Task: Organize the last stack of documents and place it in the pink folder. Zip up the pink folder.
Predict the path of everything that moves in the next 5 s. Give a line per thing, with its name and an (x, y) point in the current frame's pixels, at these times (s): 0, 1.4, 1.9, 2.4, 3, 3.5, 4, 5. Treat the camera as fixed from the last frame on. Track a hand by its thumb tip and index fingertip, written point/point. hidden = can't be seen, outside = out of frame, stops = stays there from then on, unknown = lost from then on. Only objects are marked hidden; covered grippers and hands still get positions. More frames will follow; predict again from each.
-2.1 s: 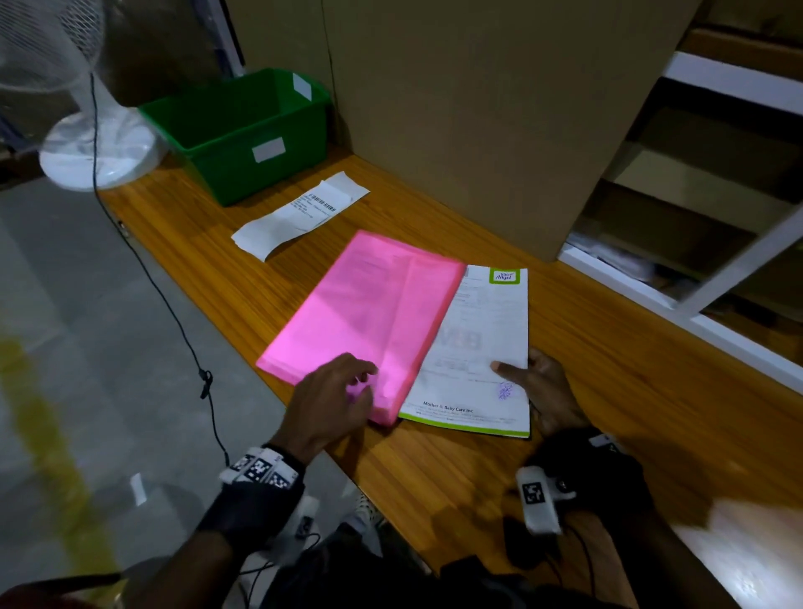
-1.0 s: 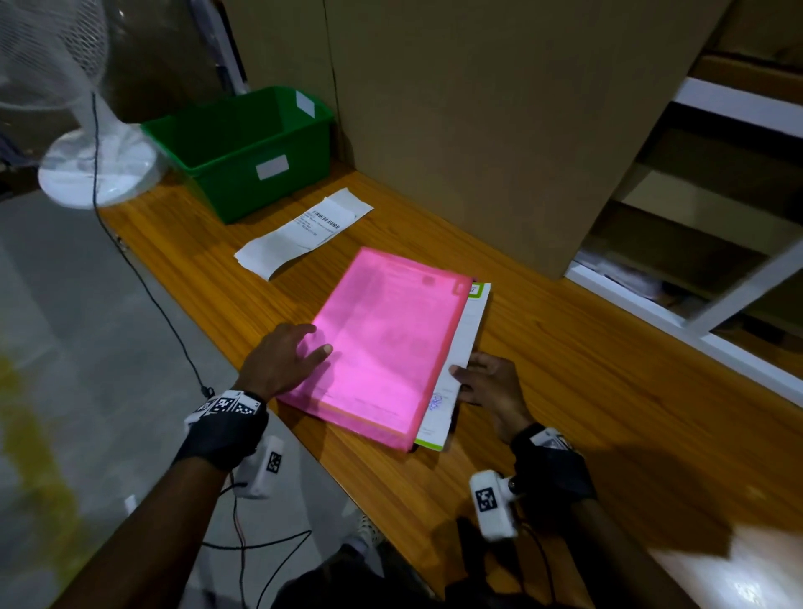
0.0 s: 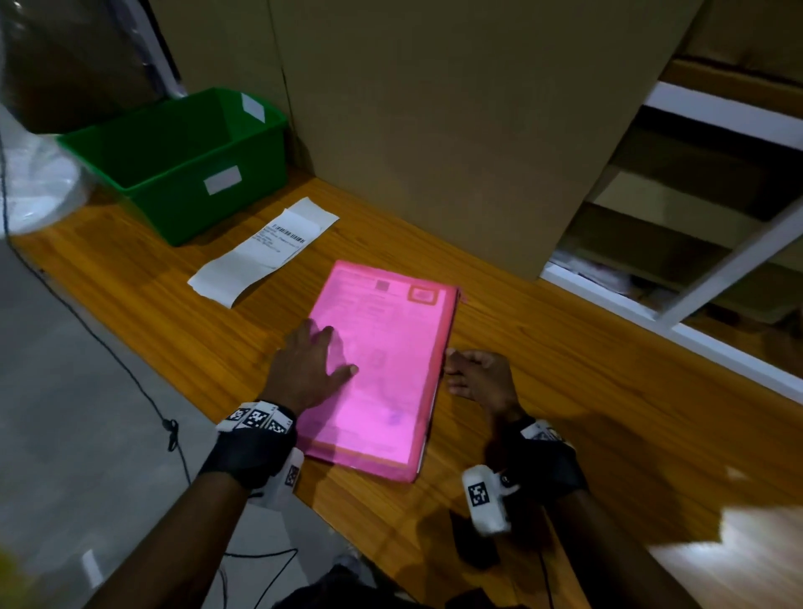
pink zip folder: (376, 368) (432, 320) (547, 319) (568, 340) (519, 363) (535, 390) (537, 339) (556, 317)
left hand: (353, 365)/(329, 331) (432, 169)/(431, 171) (454, 230)/(448, 221) (477, 248)/(474, 227) (492, 294)/(491, 281) (472, 314)/(464, 299) (487, 259)/(464, 212) (444, 245)/(442, 223)
right hand: (449, 354)/(448, 362) (518, 361)/(515, 357) (660, 344)/(660, 313) (702, 340)/(698, 323) (501, 281)/(493, 275) (501, 307)/(495, 303) (565, 301)/(575, 277) (467, 226)/(469, 239)

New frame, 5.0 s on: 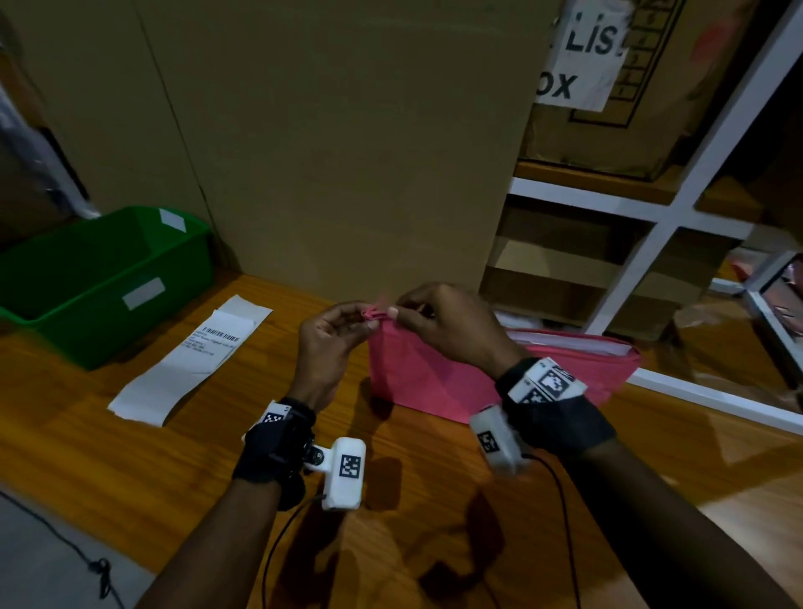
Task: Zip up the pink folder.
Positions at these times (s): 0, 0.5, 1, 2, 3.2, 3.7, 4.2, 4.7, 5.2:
pink zip folder: (483, 374) (479, 371) (429, 405) (423, 401) (446, 377) (457, 381) (462, 387) (460, 392) (435, 444)
left hand: (375, 326)/(371, 308) (376, 324)/(373, 307) (385, 332)/(383, 315) (386, 323)/(349, 297) (387, 319)/(381, 315) (442, 332)/(437, 324) (449, 329)/(449, 320) (429, 410)/(375, 351) (435, 481)/(397, 423)
right hand: (391, 309)/(396, 318) (382, 301)/(381, 305) (386, 319)/(375, 309) (401, 305)/(401, 301) (515, 318)/(514, 311) (581, 332)/(580, 326) (546, 346)/(547, 326) (492, 341)/(491, 344) (477, 443)/(482, 446)

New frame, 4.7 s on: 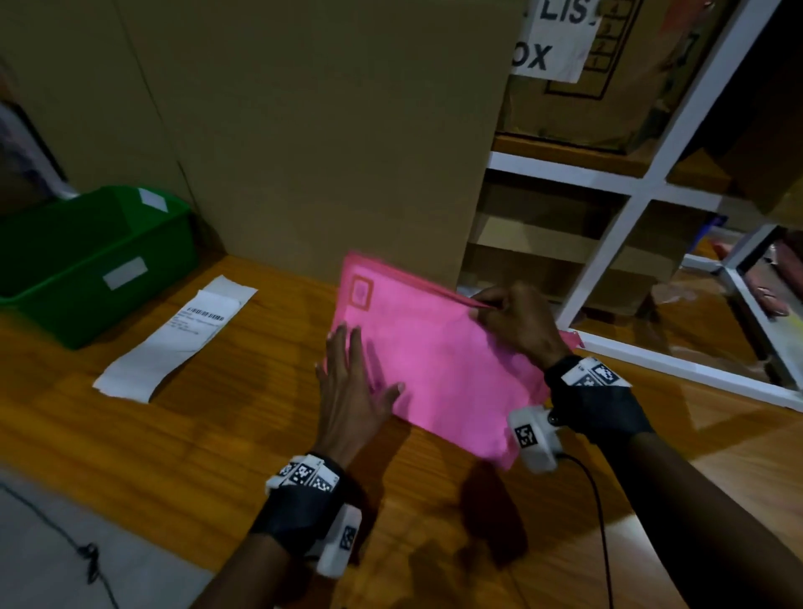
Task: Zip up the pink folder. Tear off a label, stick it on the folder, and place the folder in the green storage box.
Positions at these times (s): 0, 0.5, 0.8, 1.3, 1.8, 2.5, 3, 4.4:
pink zip folder: (439, 362) (416, 414) (398, 425) (325, 408) stops
white barcode label: (196, 320) (196, 320) (196, 320) (196, 320) (196, 320) (195, 319) (215, 280) (285, 351)
left hand: (408, 379)/(356, 324) (414, 445)/(380, 395) (390, 458)/(365, 406) (309, 438)/(301, 386) (162, 349)/(150, 337) (169, 367)/(142, 344) (167, 368)/(141, 342) (255, 339)/(269, 318)
right hand: (470, 312)/(469, 316) (457, 412)/(462, 415) (435, 443)/(456, 403) (358, 428)/(374, 389) (216, 346)/(229, 330) (185, 346)/(192, 350) (223, 266)/(230, 272) (304, 341)/(315, 340)

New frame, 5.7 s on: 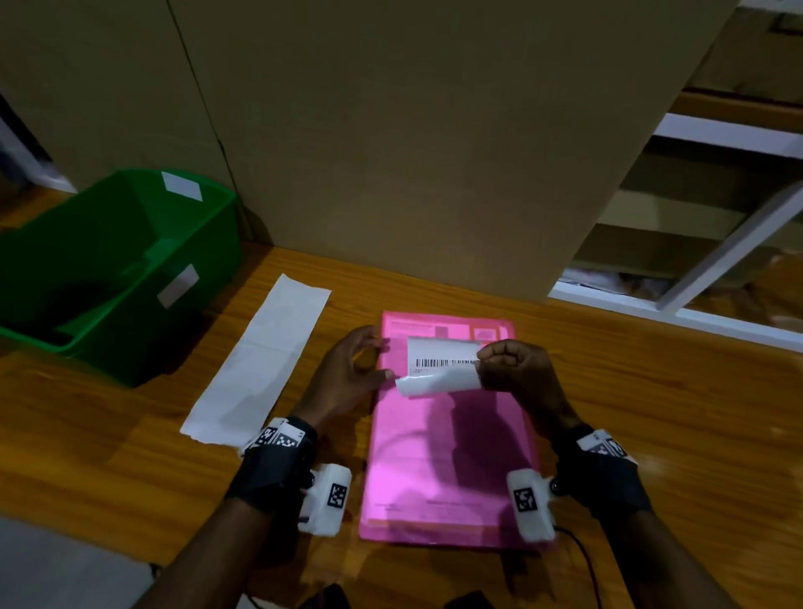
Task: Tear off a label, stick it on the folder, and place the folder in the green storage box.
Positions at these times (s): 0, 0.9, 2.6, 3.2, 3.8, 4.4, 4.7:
white barcode label: (440, 367) (432, 374) (429, 385) stops
left hand: (395, 375)/(386, 330) (405, 406)/(397, 359) (401, 439)/(398, 358) (409, 425)/(397, 357) (422, 433)/(407, 345) (417, 427)/(403, 333) (405, 426)/(399, 334)
right hand: (478, 370)/(481, 360) (468, 381)/(464, 366) (427, 384)/(430, 382) (453, 419)/(452, 391) (447, 398)/(448, 359) (442, 408)/(453, 346) (423, 384)/(426, 341)

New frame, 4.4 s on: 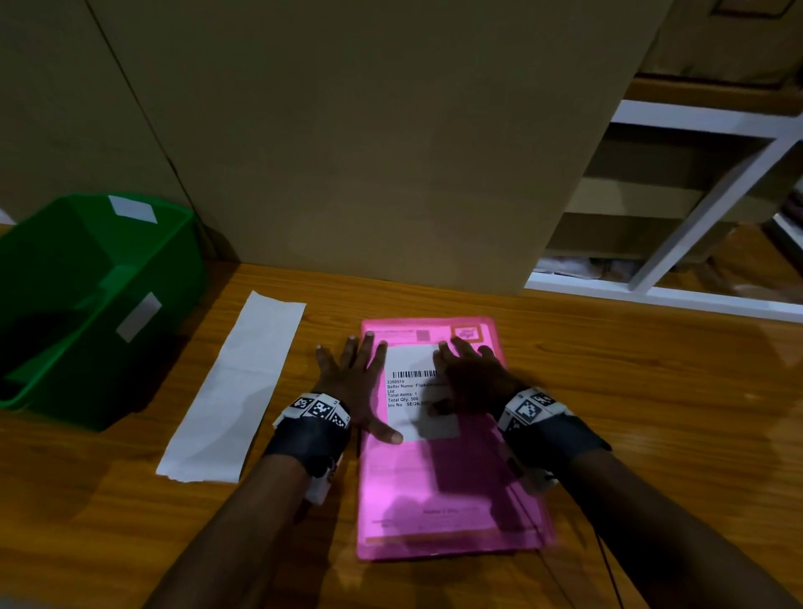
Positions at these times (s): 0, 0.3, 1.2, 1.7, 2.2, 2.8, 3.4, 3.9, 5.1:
pink zip folder: (443, 434) (443, 434) (443, 434) (443, 434) (443, 434) (443, 434) (443, 434) (443, 434) (443, 451)
left hand: (407, 439)/(384, 341) (394, 439)/(380, 342) (383, 451)/(378, 344) (383, 448)/(376, 344) (383, 447)/(377, 344) (385, 446)/(377, 343) (405, 419)/(390, 345) (399, 439)/(394, 350) (400, 462)/(391, 434)
right hand: (431, 413)/(436, 349) (410, 391)/(408, 347) (439, 421)/(441, 362) (430, 451)/(425, 434) (413, 423)/(394, 396) (407, 372)/(396, 342) (440, 394)/(442, 358) (421, 439)/(448, 375) (508, 461)/(499, 426)

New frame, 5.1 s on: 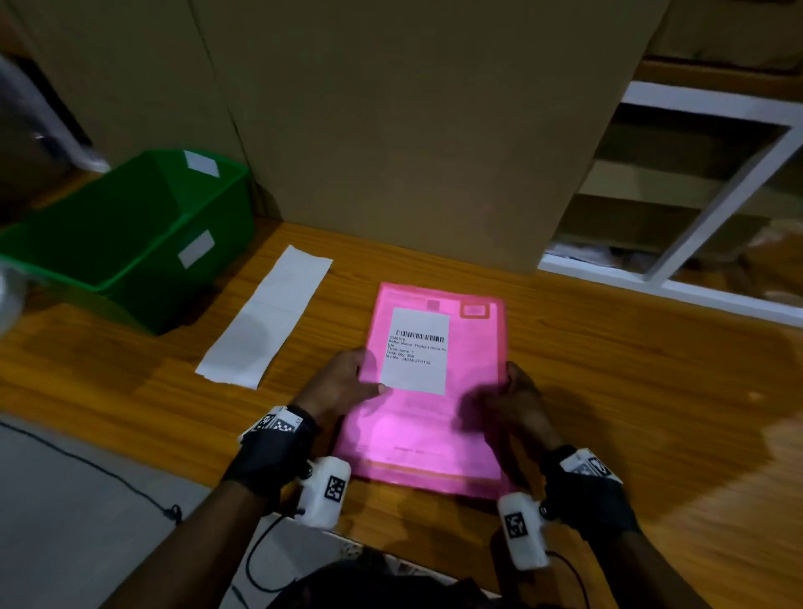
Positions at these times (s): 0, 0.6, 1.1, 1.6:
pink zip folder: (430, 389) (293, 293) (103, 205) (114, 226)
white barcode label: (417, 350) (277, 248) (92, 169) (105, 201)
left hand: (390, 390)/(387, 369) (227, 292)/(228, 244) (15, 206)/(53, 163) (47, 216)/(78, 185)
right hand: (489, 409)/(485, 378) (352, 292)/(365, 253) (134, 196)/(163, 173) (129, 223)/(154, 210)

